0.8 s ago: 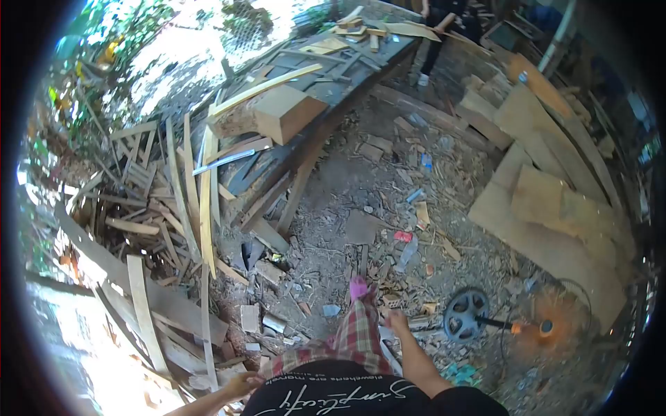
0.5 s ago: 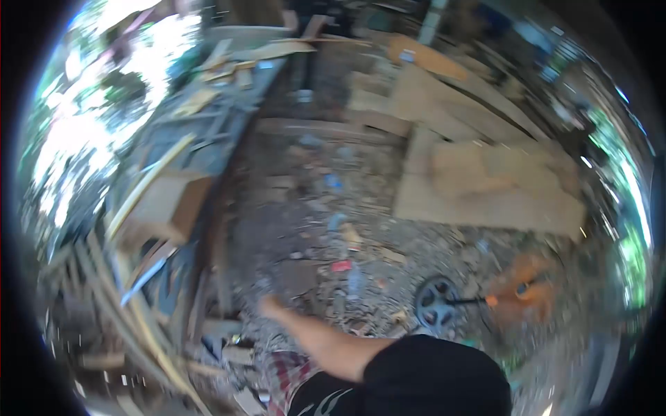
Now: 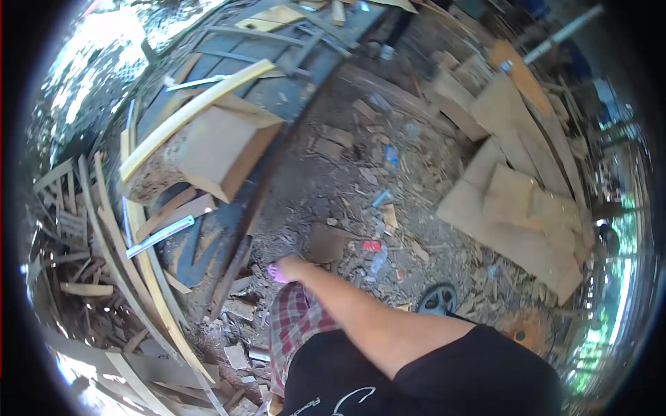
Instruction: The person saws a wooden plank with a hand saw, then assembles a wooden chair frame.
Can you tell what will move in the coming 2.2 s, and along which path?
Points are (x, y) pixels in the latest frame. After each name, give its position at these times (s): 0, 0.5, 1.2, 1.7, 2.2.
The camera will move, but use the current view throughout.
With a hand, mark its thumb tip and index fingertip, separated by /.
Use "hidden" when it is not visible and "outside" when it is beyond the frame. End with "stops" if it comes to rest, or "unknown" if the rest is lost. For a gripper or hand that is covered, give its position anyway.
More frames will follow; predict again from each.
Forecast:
small dark blue-black handheld device: hidden (225, 357) (167, 267) stops
long thin dark hand tool: hidden hidden (325, 36) (322, 34) (342, 16)
left hand: (285, 389)/(287, 392) (224, 366)/(224, 368) (195, 254)/(189, 257) (232, 256)/(227, 260) (287, 261)/(289, 268)
right hand: (280, 273)/(282, 272) (350, 215)/(349, 213) (343, 55)/(345, 48) (334, 44)/(339, 38) (333, 19)/(334, 23)

